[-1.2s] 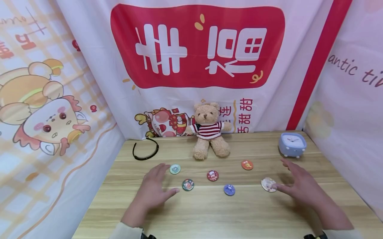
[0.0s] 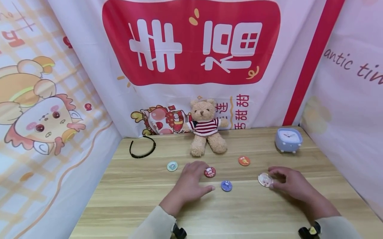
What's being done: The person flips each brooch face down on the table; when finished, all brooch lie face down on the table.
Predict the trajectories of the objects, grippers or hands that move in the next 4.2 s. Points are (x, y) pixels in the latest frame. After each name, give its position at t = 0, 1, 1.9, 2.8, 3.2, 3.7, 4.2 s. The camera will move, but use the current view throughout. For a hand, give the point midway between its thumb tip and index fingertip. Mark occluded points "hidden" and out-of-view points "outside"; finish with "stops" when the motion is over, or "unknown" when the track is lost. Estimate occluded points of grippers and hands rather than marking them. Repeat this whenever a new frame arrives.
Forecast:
left hand: (208, 175) (234, 181) (246, 181) (254, 181) (258, 182) stops

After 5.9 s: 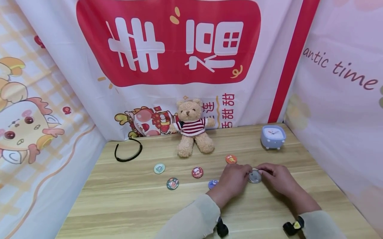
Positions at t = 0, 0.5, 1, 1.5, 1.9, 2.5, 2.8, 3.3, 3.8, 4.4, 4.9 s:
orange brooch: (231, 159) (231, 159) (231, 159) (231, 159) (231, 159) (232, 160) (233, 160) (233, 161) (235, 170) (240, 182) (241, 183)
left hand: (248, 172) (249, 177) (251, 178) (253, 179) (253, 179) (238, 163) (230, 158) (230, 160) (233, 169) (238, 182) (236, 183)
right hand: (254, 169) (254, 174) (254, 177) (256, 178) (257, 179) (257, 179) (257, 179) (257, 179) (257, 179) (257, 179) (251, 180)

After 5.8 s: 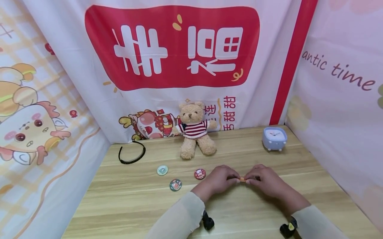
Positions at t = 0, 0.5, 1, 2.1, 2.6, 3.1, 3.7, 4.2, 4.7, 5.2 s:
blue brooch: (218, 186) (218, 186) (218, 186) (218, 186) (216, 187) (218, 185) (225, 183) (226, 183) (226, 184) (227, 179)
left hand: (237, 179) (237, 177) (239, 181) (227, 184) (213, 188) (214, 186) (222, 185) (222, 185) (223, 184) (221, 179)
right hand: (242, 179) (244, 175) (244, 181) (244, 183) (244, 183) (244, 183) (243, 183) (228, 186) (223, 185) (226, 177)

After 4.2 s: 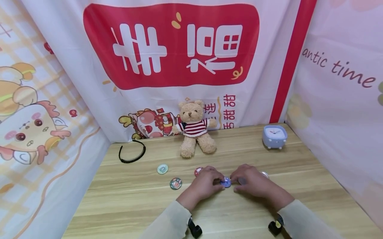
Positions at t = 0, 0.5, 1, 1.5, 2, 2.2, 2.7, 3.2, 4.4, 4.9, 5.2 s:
red brooch: (199, 172) (199, 172) (199, 172) (199, 172) (199, 172) (199, 172) (200, 172) (200, 172) (209, 184) stops
left hand: (222, 184) (223, 183) (221, 177) (222, 180) (222, 183) (222, 183) (212, 176) (200, 172) (205, 186) stops
right hand: (229, 184) (224, 184) (226, 176) (225, 181) (226, 183) (227, 183) (226, 183) (226, 183) (226, 182) (212, 183) (208, 187)

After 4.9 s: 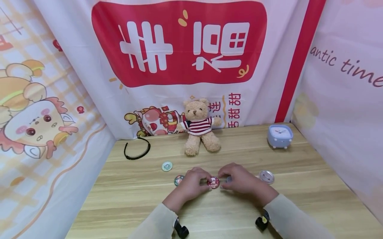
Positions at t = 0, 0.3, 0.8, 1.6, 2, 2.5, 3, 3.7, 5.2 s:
dark teal patterned brooch: (180, 181) (180, 181) (180, 181) (180, 181) (180, 181) (180, 181) (180, 181) (180, 181) (191, 183)
left hand: (210, 184) (210, 184) (210, 178) (210, 180) (210, 183) (210, 183) (201, 181) (178, 182) (188, 185)
right hand: (216, 181) (212, 185) (212, 178) (214, 181) (214, 183) (214, 184) (214, 184) (214, 184) (201, 183)

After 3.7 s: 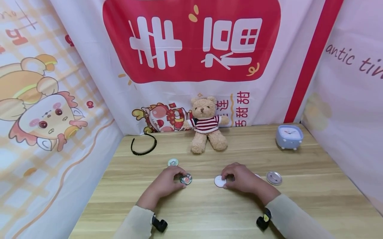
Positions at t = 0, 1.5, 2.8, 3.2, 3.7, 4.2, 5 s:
dark teal patterned brooch: (186, 179) (197, 181) (197, 177) (198, 177) (199, 177) (199, 178) (199, 181)
left hand: (184, 180) (194, 182) (193, 177) (194, 179) (194, 180) (194, 182) (195, 185)
right hand: (220, 183) (207, 182) (197, 176) (199, 175) (198, 179) (198, 180) (200, 184)

